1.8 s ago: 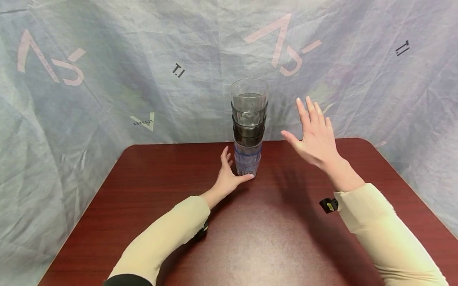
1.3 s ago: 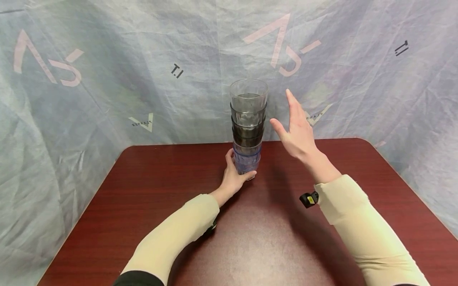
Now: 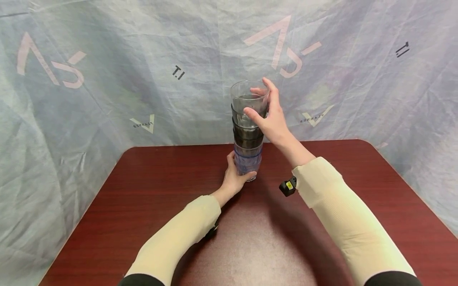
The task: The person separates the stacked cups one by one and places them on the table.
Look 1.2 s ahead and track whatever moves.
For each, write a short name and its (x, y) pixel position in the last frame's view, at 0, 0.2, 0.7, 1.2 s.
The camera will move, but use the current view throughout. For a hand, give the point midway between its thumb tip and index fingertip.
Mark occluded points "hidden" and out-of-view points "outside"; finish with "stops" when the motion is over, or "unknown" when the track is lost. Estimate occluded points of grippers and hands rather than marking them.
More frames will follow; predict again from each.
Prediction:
clear plastic cup: (249, 100) (249, 100) (251, 96) (255, 83)
right hand: (255, 91) (254, 91) (256, 88) (263, 72)

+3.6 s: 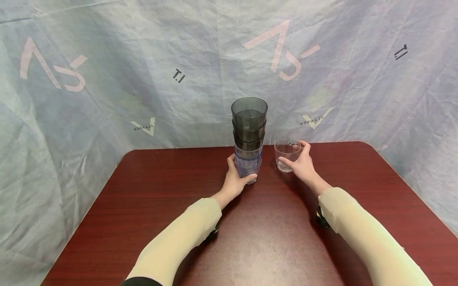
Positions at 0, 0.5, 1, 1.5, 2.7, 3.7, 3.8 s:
dark gray plastic cup: (249, 117) (249, 117) (249, 117) (249, 117) (249, 117) (260, 97) (265, 93)
right hand: (291, 150) (291, 150) (288, 126) (264, 111) (254, 112) (266, 92) (271, 87)

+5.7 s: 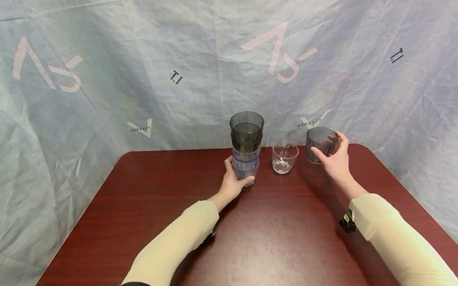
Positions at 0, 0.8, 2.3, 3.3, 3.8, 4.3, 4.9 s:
dark gray plastic cup: (321, 145) (313, 155) stops
dark gray plastic cup: (246, 130) (246, 130) (246, 130) (247, 131) (247, 130) (247, 130) (251, 122)
right hand: (326, 140) (319, 149) (306, 120) (252, 129) (252, 129) (251, 129) (255, 119)

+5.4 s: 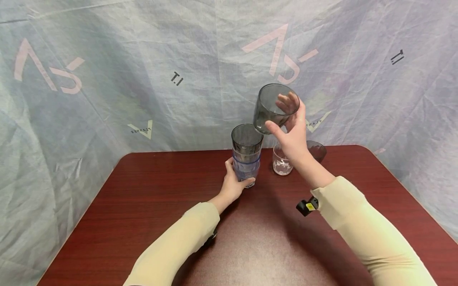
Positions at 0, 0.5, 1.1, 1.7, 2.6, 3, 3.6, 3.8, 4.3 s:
dark gray plastic cup: (275, 108) (308, 112) (336, 128) (351, 143) (344, 150) (342, 156) (338, 157) stops
right hand: (280, 106) (313, 110) (340, 126) (355, 141) (349, 147) (348, 152) (343, 154) (350, 150) (341, 133)

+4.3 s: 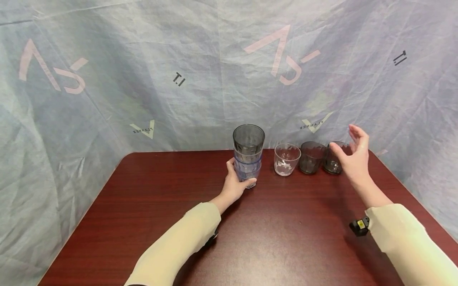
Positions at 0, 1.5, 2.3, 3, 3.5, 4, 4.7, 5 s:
dark gray plastic cup: (248, 141) (249, 142) (249, 142) (249, 141) (257, 132) (277, 131) (302, 154) (304, 167)
right hand: (343, 134) (256, 141) (253, 141) (253, 141) (261, 129) (282, 130) (307, 153) (308, 165)

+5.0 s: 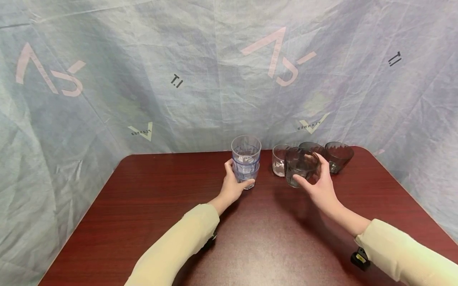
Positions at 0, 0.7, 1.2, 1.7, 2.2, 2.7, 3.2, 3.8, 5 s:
dark gray plastic cup: (301, 168) (294, 181) (294, 181) (294, 180) (290, 187) stops
right hand: (305, 165) (301, 178) (299, 178) (300, 175) (291, 156) (262, 150) (254, 150) stops

